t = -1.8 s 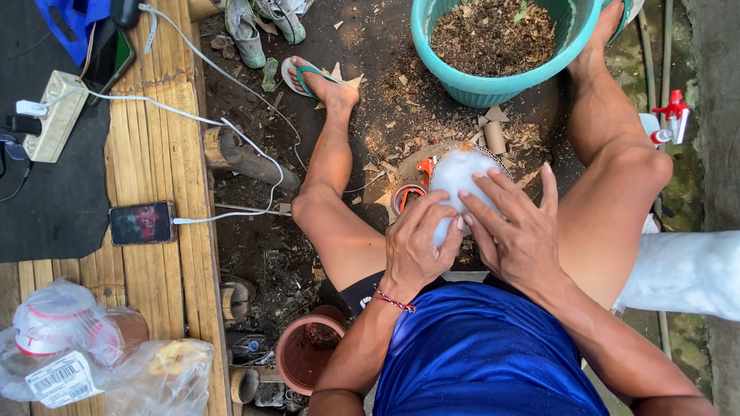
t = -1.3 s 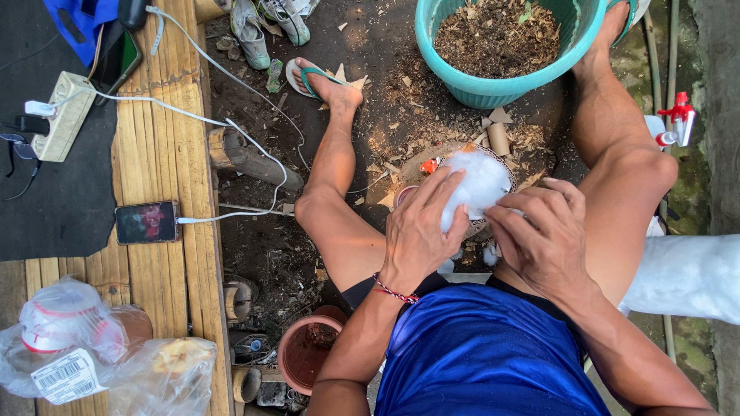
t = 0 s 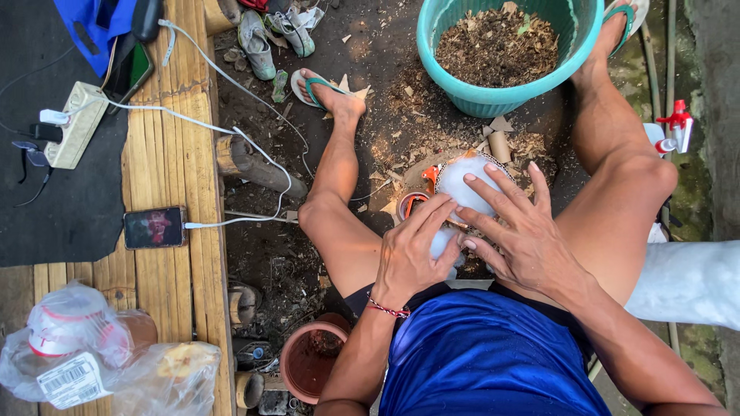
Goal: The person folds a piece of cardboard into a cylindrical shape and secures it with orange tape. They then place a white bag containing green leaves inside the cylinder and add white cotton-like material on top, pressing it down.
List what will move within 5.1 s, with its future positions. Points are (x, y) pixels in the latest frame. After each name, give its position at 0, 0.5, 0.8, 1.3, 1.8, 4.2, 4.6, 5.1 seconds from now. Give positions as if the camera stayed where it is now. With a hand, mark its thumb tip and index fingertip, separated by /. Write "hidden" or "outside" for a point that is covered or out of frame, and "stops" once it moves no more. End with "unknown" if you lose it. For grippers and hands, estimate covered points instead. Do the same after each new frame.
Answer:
large white cotton wad: (472, 185) (481, 178) (460, 175) (464, 192) stops
small white cotton tuft: (442, 242) (449, 223) (421, 214) (513, 262) hidden hidden hidden hidden
left hand: (454, 236)/(451, 201) (460, 212)/(460, 175) (426, 197)/(422, 165) (501, 266)/(490, 226) (414, 276)/(408, 276) (293, 330)/(263, 329) (268, 275)/(238, 265) (373, 225)/(347, 192)
right hand: (467, 243)/(458, 210) (471, 228)/(460, 195) (462, 221)/(451, 186) (514, 256)/(515, 210) outside (650, 186)/(678, 157) (642, 221)/(673, 193) (557, 252)/(574, 206)

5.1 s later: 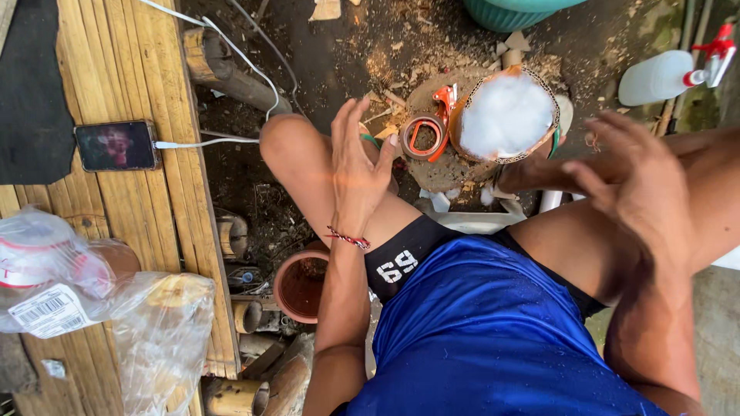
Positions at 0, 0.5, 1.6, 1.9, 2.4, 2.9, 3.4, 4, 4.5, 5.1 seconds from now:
red-handled cutter knife: hidden hidden (376, 26) outside (191, 267) outside outside outside outside outside
left hand: (392, 135)/(367, 97) (389, 147)/(386, 149) outside outside (216, 250)/(214, 258) outside outside outside outside outside
right hand: (571, 166)/(597, 120) (704, 121)/(726, 102) (670, 76)/(674, 75) (704, 29)/(698, 34) outside unknown

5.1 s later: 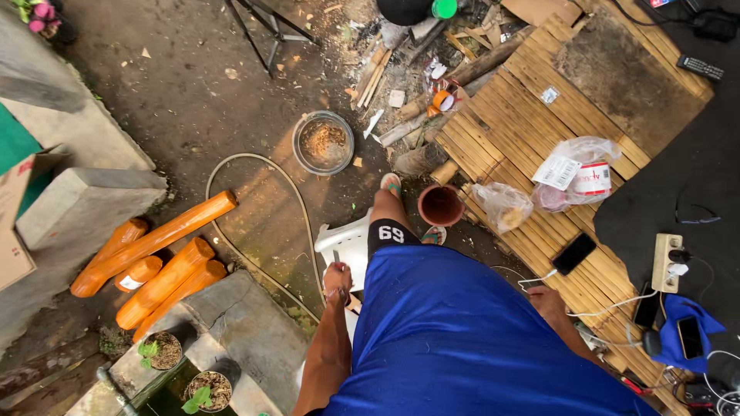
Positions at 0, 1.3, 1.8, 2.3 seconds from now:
left hand: (348, 257)/(345, 258) (392, 152)/(398, 158) (471, 89)/(472, 78) (433, 91)/(433, 77)
right hand: (518, 289)/(517, 281) (490, 106)/(514, 101) (481, 121)/(515, 118) (477, 105)/(513, 100)

